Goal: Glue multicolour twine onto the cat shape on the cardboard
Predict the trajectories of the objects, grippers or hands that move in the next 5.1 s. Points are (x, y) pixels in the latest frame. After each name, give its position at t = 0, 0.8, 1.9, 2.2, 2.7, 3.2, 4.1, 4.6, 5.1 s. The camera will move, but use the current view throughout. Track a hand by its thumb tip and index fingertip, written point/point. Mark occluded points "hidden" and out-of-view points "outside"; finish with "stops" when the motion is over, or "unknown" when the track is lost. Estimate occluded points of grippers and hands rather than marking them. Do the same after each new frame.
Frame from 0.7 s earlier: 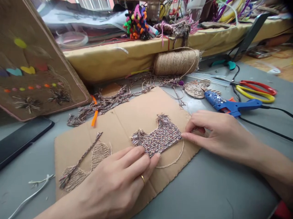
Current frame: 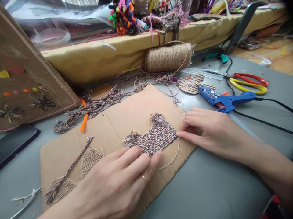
multicolour twine strand: (168, 144) (178, 134) (196, 127) (209, 116) (187, 130) (176, 135) (187, 129) (200, 124) (149, 193)
left hand: (148, 172)/(162, 153) (170, 151)/(172, 144) (160, 143)/(168, 137) (158, 142)/(164, 140) (158, 142)/(163, 141) (164, 138)/(169, 137) (168, 145)/(175, 139) (169, 144)/(167, 141) (162, 132)/(161, 133)
right hand: (180, 131)/(184, 134) (183, 129)/(184, 132) (235, 110)/(220, 105) (184, 141)/(182, 143) (203, 116)/(203, 118) (183, 137)/(182, 140) (197, 117)/(196, 120) (239, 109)/(223, 107) (223, 83)/(205, 85)

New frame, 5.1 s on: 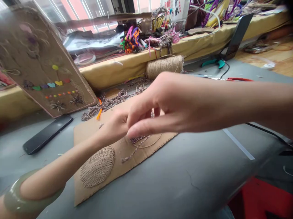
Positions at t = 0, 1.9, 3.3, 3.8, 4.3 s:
blue hot glue gun: hidden hidden (211, 135) (202, 137) (171, 148)
multicolour twine strand: (131, 155) hidden (132, 126) (130, 128) (129, 128)
left hand: (144, 119)/(147, 122) (159, 135)/(152, 132) (129, 127)/(130, 127) (127, 129)/(128, 130) (125, 129)/(129, 130)

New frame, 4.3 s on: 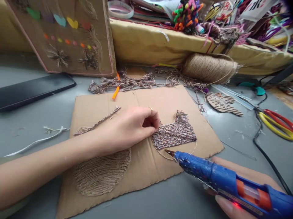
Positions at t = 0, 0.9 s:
blue hot glue gun: (231, 186) (221, 182)
right hand: (208, 188)/(204, 192) (204, 178)/(198, 183)

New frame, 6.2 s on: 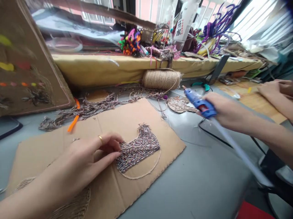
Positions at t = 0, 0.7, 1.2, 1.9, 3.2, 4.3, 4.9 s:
blue hot glue gun: (201, 105) (193, 112) stops
multicolour twine strand: (120, 152) (157, 149) (157, 150) (158, 150) (151, 155) (131, 168) (121, 173)
left hand: (120, 151)/(120, 146) (148, 149)/(155, 147) (153, 150)/(157, 158) (153, 150)/(154, 163) (138, 158)/(135, 171) (118, 171)/(116, 182) (114, 170)/(113, 175)
right hand: (202, 110)/(201, 106) (172, 151)/(162, 146) (175, 158)/(162, 149) (177, 160)/(162, 149) (176, 160)/(161, 152) (164, 173)/(147, 163) (147, 181)/(132, 171)

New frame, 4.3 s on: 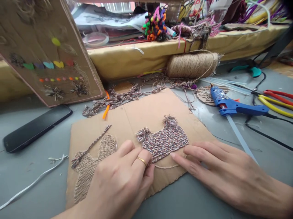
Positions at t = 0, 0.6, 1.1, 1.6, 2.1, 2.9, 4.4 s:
multicolour twine strand: (159, 159) (152, 162) (150, 160) (152, 160) (158, 155) (170, 151) (162, 155)
left hand: (147, 160)/(146, 169) (142, 158)/(142, 162) (139, 159)/(141, 164) (142, 158)/(145, 161) (154, 167)/(157, 160) (152, 168)/(164, 154) (140, 169)/(157, 156)
right hand: (199, 171)/(176, 157) (179, 175)/(160, 162) (170, 176)/(156, 163) (178, 167)/(159, 160) (188, 160)/(166, 152) (209, 147)/(184, 142) (216, 163)/(220, 177)

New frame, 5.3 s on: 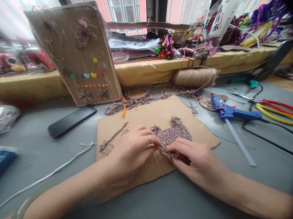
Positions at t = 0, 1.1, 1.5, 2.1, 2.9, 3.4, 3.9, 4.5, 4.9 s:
multicolour twine strand: (165, 152) (168, 149) (168, 159) (159, 163) stops
left hand: (156, 145)/(161, 149) (157, 158)/(162, 153) (152, 146)/(164, 145) (138, 152)/(151, 163) outside/(212, 209) outside (128, 104)/(127, 101) (134, 92)/(133, 87) (155, 96)/(154, 92)
right hand: (174, 152)/(167, 155) (179, 146)/(176, 148) (208, 135)/(202, 131) (224, 157)/(216, 149) unknown

